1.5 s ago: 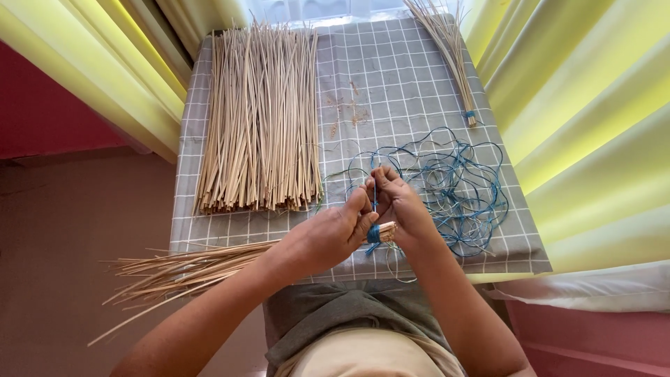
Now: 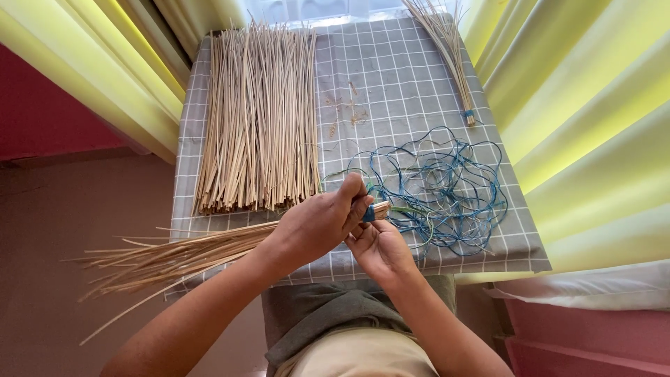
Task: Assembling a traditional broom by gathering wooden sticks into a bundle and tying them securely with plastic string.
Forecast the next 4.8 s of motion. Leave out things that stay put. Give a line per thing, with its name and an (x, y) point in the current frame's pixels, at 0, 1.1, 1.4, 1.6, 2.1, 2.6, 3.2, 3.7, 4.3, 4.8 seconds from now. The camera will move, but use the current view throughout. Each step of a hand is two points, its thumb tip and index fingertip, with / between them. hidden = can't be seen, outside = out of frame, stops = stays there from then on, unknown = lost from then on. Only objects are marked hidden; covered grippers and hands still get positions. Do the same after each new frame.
bundle of thin wooden sticks: (239, 243) (230, 241) (229, 238) (230, 242) (204, 245) (221, 130) (282, 129) (298, 130) stops
piece of blue plastic string: (368, 213) (367, 212) (368, 212) (366, 210) (353, 182) (324, 112) (279, 1) (285, 20) outside (284, 20)
left hand: (361, 201)/(361, 197) (357, 201)/(363, 192) (350, 204)/(365, 195) (344, 204)/(364, 190) (349, 164)/(345, 168) outside/(308, 23) outside outside outside outside
right hand: (373, 212)/(364, 209) (366, 223)/(386, 187) (389, 211)/(379, 183) (382, 207)/(379, 198) (375, 217)/(370, 213) (303, 278)/(294, 282) (316, 230)/(326, 208) (333, 222)/(336, 213) (334, 214)/(336, 209) (324, 225)/(328, 212)

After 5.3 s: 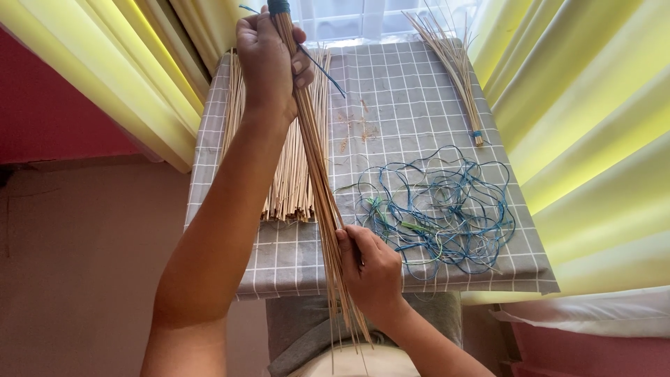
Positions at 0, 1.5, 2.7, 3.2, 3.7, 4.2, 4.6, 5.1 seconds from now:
bundle of thin wooden sticks: (313, 155) (310, 153) (275, 177) (238, 267) (235, 263) (237, 258) (245, 256) (233, 257)
piece of blue plastic string: (278, 6) (264, 1) (351, 28) (386, 245) (384, 249) (386, 246) (384, 246) (382, 241)
left hand: (264, 11)/(270, 18) outside/(262, 7) (324, 17)/(337, 68) (388, 231)/(379, 226) (377, 237)/(381, 227) (383, 233)/(384, 226) (382, 229)/(383, 226) (365, 233)/(371, 226)
right hand: (341, 234)/(342, 227) (320, 264)/(330, 280) (364, 258)/(349, 260) (398, 216)/(383, 202) (390, 224)/(386, 212) (390, 211)/(384, 203) (395, 209)/(386, 201) (388, 227)/(380, 217)

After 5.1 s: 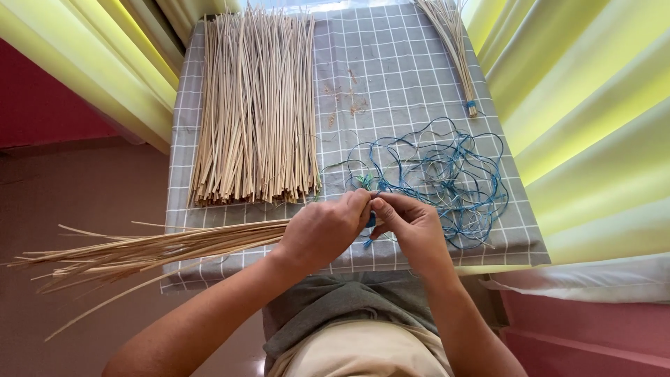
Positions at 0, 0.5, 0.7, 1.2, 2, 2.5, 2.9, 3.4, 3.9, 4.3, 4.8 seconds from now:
bundle of thin wooden sticks: (218, 239) (221, 232) (223, 231) (228, 233) (235, 240) (233, 242) (224, 242) (219, 226) (220, 232) (217, 239) (218, 243)
piece of blue plastic string: (372, 218) (371, 216) (370, 215) (370, 218) (365, 208) (361, 205) (362, 209) stops
left hand: (354, 210)/(360, 202) (346, 203)/(357, 197) (341, 201)/(354, 198) (355, 208)/(351, 209) (361, 201)/(356, 198) (351, 187)/(350, 190) (354, 196)/(349, 195) (360, 202)/(354, 201) (358, 210)/(358, 202) (348, 207)/(354, 195) (346, 205)/(355, 189)
right hand: (377, 203)/(369, 193) (383, 195)/(379, 186) (386, 196)/(380, 188) (388, 191)/(381, 186) (365, 208)/(358, 199) (362, 208)/(355, 193) (360, 212)/(359, 199) (363, 214)/(353, 211) (364, 215)/(359, 214) (362, 207)/(356, 202) (367, 202)/(360, 196)

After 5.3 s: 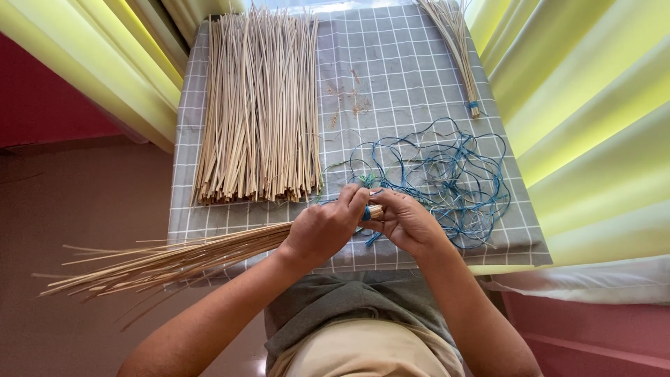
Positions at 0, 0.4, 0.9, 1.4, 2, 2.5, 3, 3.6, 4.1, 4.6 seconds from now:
bundle of thin wooden sticks: (225, 248) (225, 252) (225, 243) (209, 235) (232, 247) (279, 243) (268, 275) (274, 294) (272, 293) (266, 290)
piece of blue plastic string: (366, 213) (373, 220) (362, 204) (360, 210) (371, 216) (370, 202) (372, 218) (372, 214) (372, 218) (372, 225)
left hand: (353, 205)/(363, 188) (360, 207)/(373, 192) (354, 196)/(356, 183) (350, 196)/(348, 187) (368, 204)/(359, 198) (364, 184)/(363, 201) (377, 216)/(358, 236) (375, 217)/(357, 233) (376, 221)/(368, 235) (373, 218)/(364, 232)
right hand: (377, 197)/(370, 194) (375, 195)/(372, 188) (362, 213)/(357, 212) (375, 233)/(368, 222) (372, 209)/(367, 210) (375, 216)/(375, 209) (385, 241)/(384, 237) (380, 235)/(386, 226) (383, 234)/(383, 225) (375, 227)/(373, 230)

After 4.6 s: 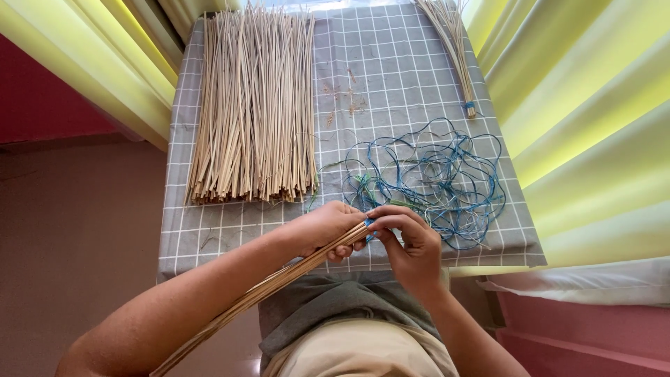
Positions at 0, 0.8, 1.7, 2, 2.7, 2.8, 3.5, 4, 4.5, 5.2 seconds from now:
bundle of thin wooden sticks: (264, 289) (230, 248) (238, 233) (241, 240) stops
piece of blue plastic string: (370, 224) (374, 206) stops
left hand: (372, 217)/(362, 231) (373, 200)/(368, 197) (365, 200)/(366, 196) (367, 198)/(367, 195) (371, 205)/(370, 204) (370, 203)/(368, 203) (368, 208)/(368, 198) (369, 205)/(368, 201) stops
right hand: (373, 226)/(371, 229) (377, 206)/(374, 202) (375, 196)/(375, 189) (376, 197)/(374, 193) (377, 195)/(374, 191) (377, 195)/(375, 191) (372, 196)/(371, 191) (378, 193)/(377, 187) (376, 206)/(378, 197) (380, 199)/(381, 195)

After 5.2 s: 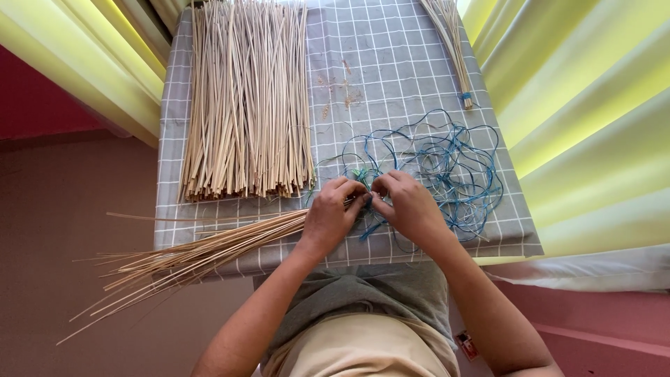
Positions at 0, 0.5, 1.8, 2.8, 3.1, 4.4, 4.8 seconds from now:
right hand: (375, 194)/(376, 190) (375, 194)/(370, 186) (371, 201)/(365, 199) (377, 195)/(376, 192) (375, 198)/(374, 195) (373, 201)/(373, 195) (368, 201)/(368, 194)

